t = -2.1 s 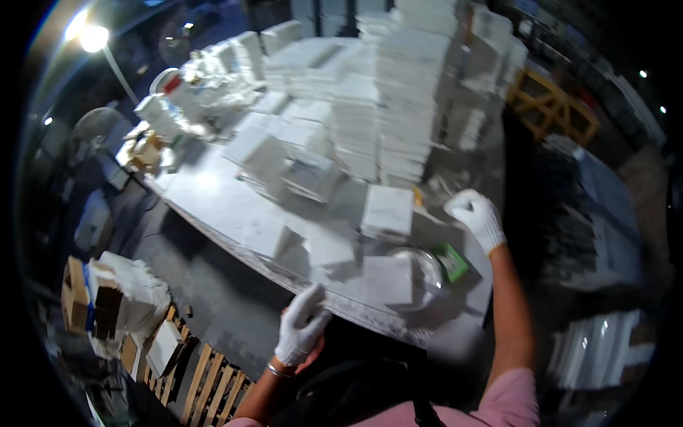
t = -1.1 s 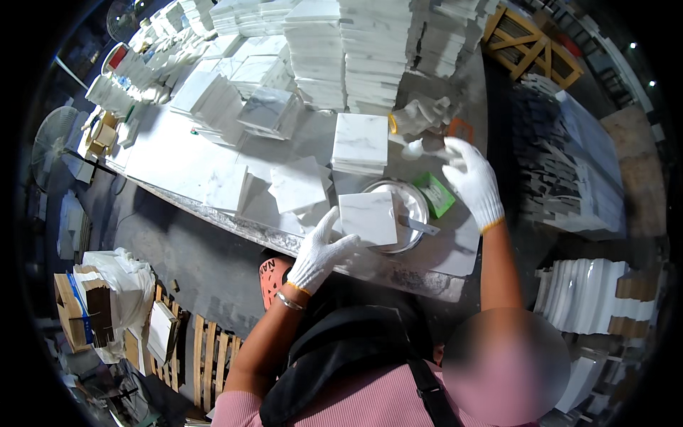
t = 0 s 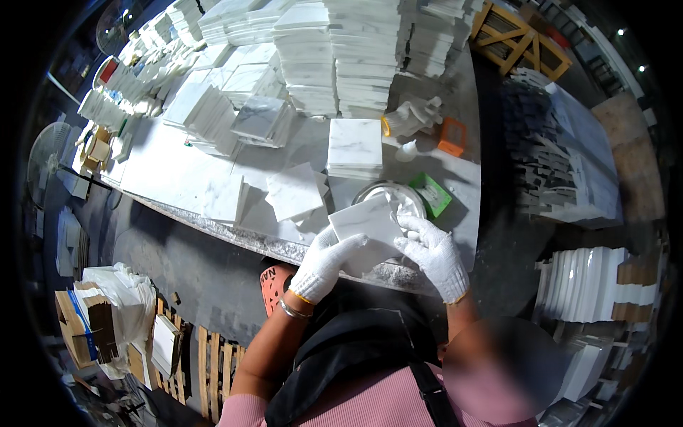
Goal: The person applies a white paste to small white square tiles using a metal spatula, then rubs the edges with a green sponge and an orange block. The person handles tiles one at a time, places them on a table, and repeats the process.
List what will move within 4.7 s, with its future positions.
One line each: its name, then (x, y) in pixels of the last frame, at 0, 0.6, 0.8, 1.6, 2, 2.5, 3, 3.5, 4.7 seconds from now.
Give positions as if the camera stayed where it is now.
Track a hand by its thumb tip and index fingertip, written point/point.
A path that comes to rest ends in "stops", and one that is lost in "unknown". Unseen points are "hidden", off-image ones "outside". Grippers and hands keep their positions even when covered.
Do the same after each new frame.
white square marble tile: (366, 232) (361, 234) (360, 240) (359, 244) (361, 244) stops
left hand: (361, 236)/(365, 221) (353, 242)/(353, 226) (351, 246)/(358, 231) (349, 254)/(357, 240) (349, 254)/(361, 239) (351, 251)/(362, 237) (351, 250)/(363, 235) (354, 249)/(364, 236) (353, 252)/(361, 230)
right hand: (401, 240)/(401, 219) (420, 234)/(422, 219) (419, 237)/(417, 225) (420, 225)/(415, 216) (425, 228)/(418, 218) (418, 237)/(414, 224) (420, 239)/(417, 224) (421, 219)/(419, 209) (420, 235)/(417, 220)

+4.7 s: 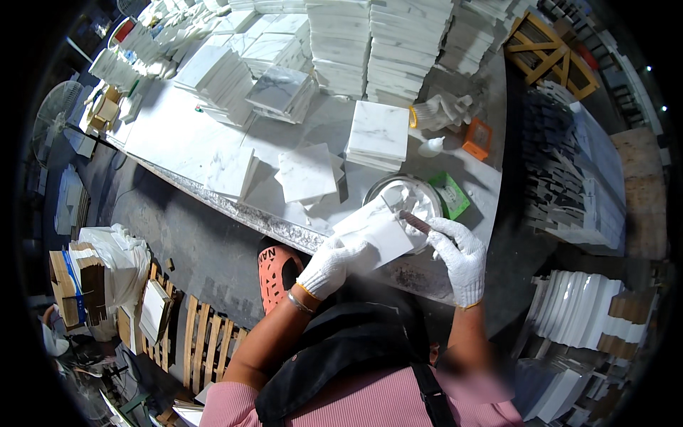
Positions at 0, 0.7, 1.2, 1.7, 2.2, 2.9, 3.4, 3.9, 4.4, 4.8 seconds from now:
small white glue bottle: (431, 147) (431, 147) (431, 147) (431, 147) (431, 147) (458, 196) (439, 226) (435, 227) stops
flat metal spatula blade: (416, 222) (415, 220) (423, 224) (431, 228) (439, 232) stops
left hand: (362, 246)/(371, 222) (368, 240)/(378, 225) (385, 214)/(388, 204) (386, 215)/(392, 204) (372, 244)/(379, 227) (369, 243)/(378, 223) stops
right hand: (433, 237)/(432, 221) (438, 233)/(434, 220) (459, 219)/(456, 206) unknown

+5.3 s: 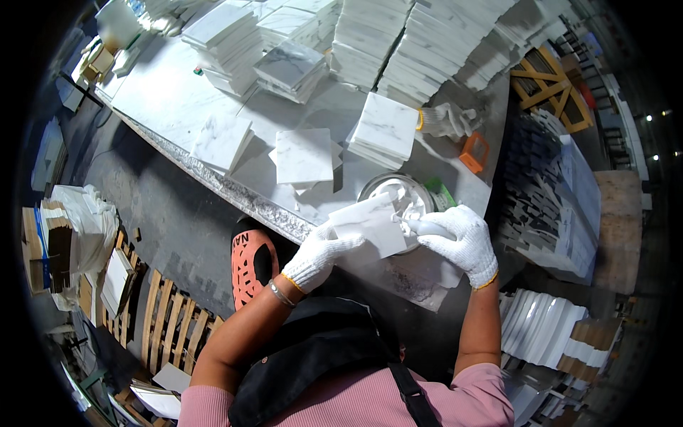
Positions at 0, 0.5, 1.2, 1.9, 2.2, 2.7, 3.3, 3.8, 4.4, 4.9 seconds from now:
small white glue bottle: (429, 227) (429, 227) (430, 227) (429, 226) (453, 216) (437, 152) stops
flat metal spatula blade: (431, 236) (431, 236) (431, 236) (431, 236) (431, 236) (431, 236) (431, 236) (424, 217) (414, 220) (411, 224)
right hand: (425, 239)/(424, 221) (425, 240)/(425, 221) (426, 240)/(427, 220) (427, 239)/(425, 220) (444, 230)/(445, 205) (430, 161)/(432, 149) (440, 229)/(447, 214) (439, 229)/(439, 218) (431, 228)/(425, 218) (430, 237)/(428, 225)

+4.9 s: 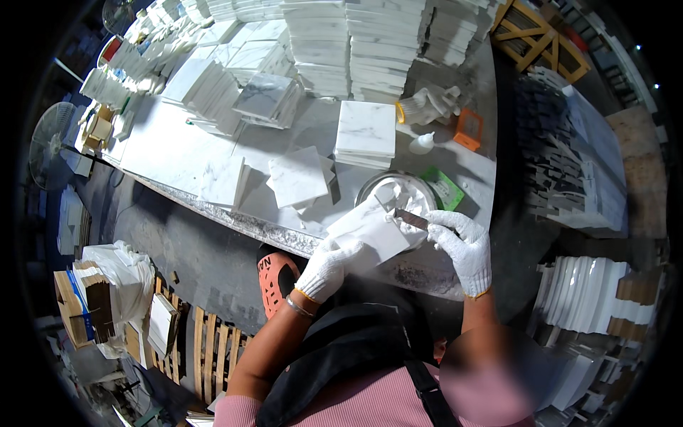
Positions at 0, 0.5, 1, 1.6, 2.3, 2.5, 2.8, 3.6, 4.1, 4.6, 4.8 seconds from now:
small white glue bottle: (422, 143) (422, 143) (422, 143) (422, 143) (440, 199) (434, 217) stops
flat metal spatula blade: (412, 219) (416, 218) (417, 223) (433, 218) stops
right hand: (434, 228)/(430, 216) (436, 229)/(434, 216) (440, 231)/(435, 220) (438, 182)/(447, 165) (438, 214)/(435, 191) (436, 232)/(433, 210) (433, 233)/(431, 211) (434, 232)/(431, 210) (435, 232)/(432, 212) (436, 232)/(432, 210) (440, 231)/(436, 210)

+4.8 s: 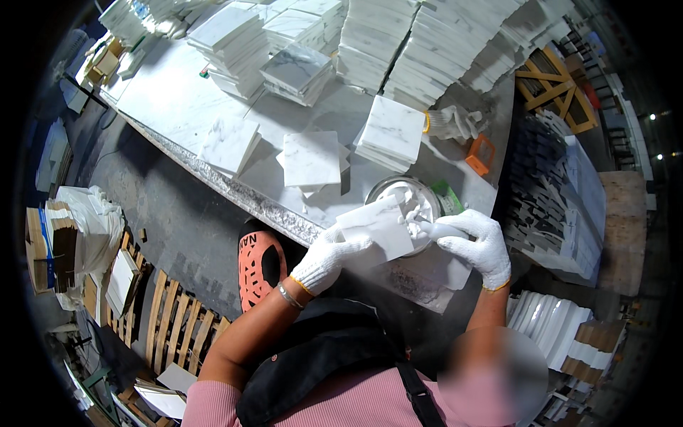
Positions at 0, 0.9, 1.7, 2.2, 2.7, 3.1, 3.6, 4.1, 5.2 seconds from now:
white square marble tile: (375, 230) (371, 233) (369, 226) (372, 222) (372, 210) (428, 280) (452, 260) (462, 265) (462, 265)
small white glue bottle: (443, 231) (436, 158) stops
flat metal spatula blade: (433, 230) (433, 230) (415, 226) (420, 221) (418, 229) (463, 258) (485, 283) (469, 292) hidden
left hand: (368, 240)/(373, 218) (364, 241)/(367, 221) (364, 234)/(362, 214) (371, 232)/(369, 210) (372, 228)/(368, 200) (424, 283)/(425, 267) (454, 258)/(455, 225) (473, 293)/(462, 276) (419, 270)/(429, 277)
right hand: (442, 243)/(442, 223) (453, 177)/(452, 157) (428, 235)/(424, 226) (437, 235)/(437, 224) (430, 252)/(437, 232) (469, 276)/(472, 264) (486, 298)/(482, 296) (465, 299)/(478, 275) (426, 303)/(440, 270)

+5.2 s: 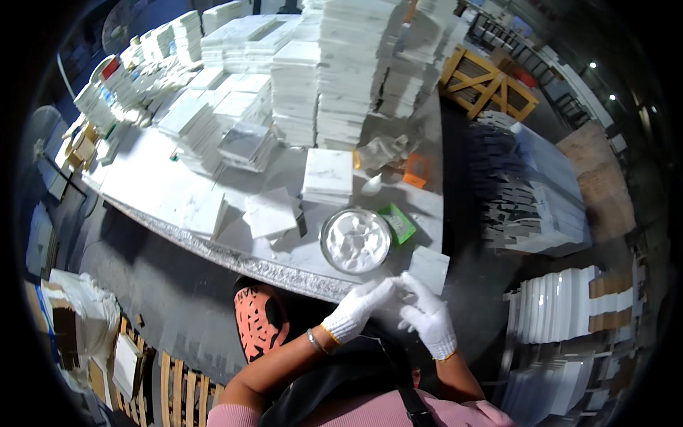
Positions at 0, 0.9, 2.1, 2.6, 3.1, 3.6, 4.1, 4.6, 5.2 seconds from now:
orange sanding block: (415, 170) (406, 165) (458, 275) (449, 281) (450, 273) (450, 276) (457, 282) (447, 280) (458, 264)
left hand: (385, 282)/(399, 287) (400, 298)/(406, 282) (419, 277)/(426, 257) stops
right hand: (402, 309)/(406, 277) (399, 170)/(411, 164) (457, 281)/(463, 260) (450, 283)/(460, 263) (448, 278)/(453, 264) (450, 278)/(453, 263) (453, 285)/(463, 266) (447, 284)/(460, 264) (457, 266)/(462, 251)

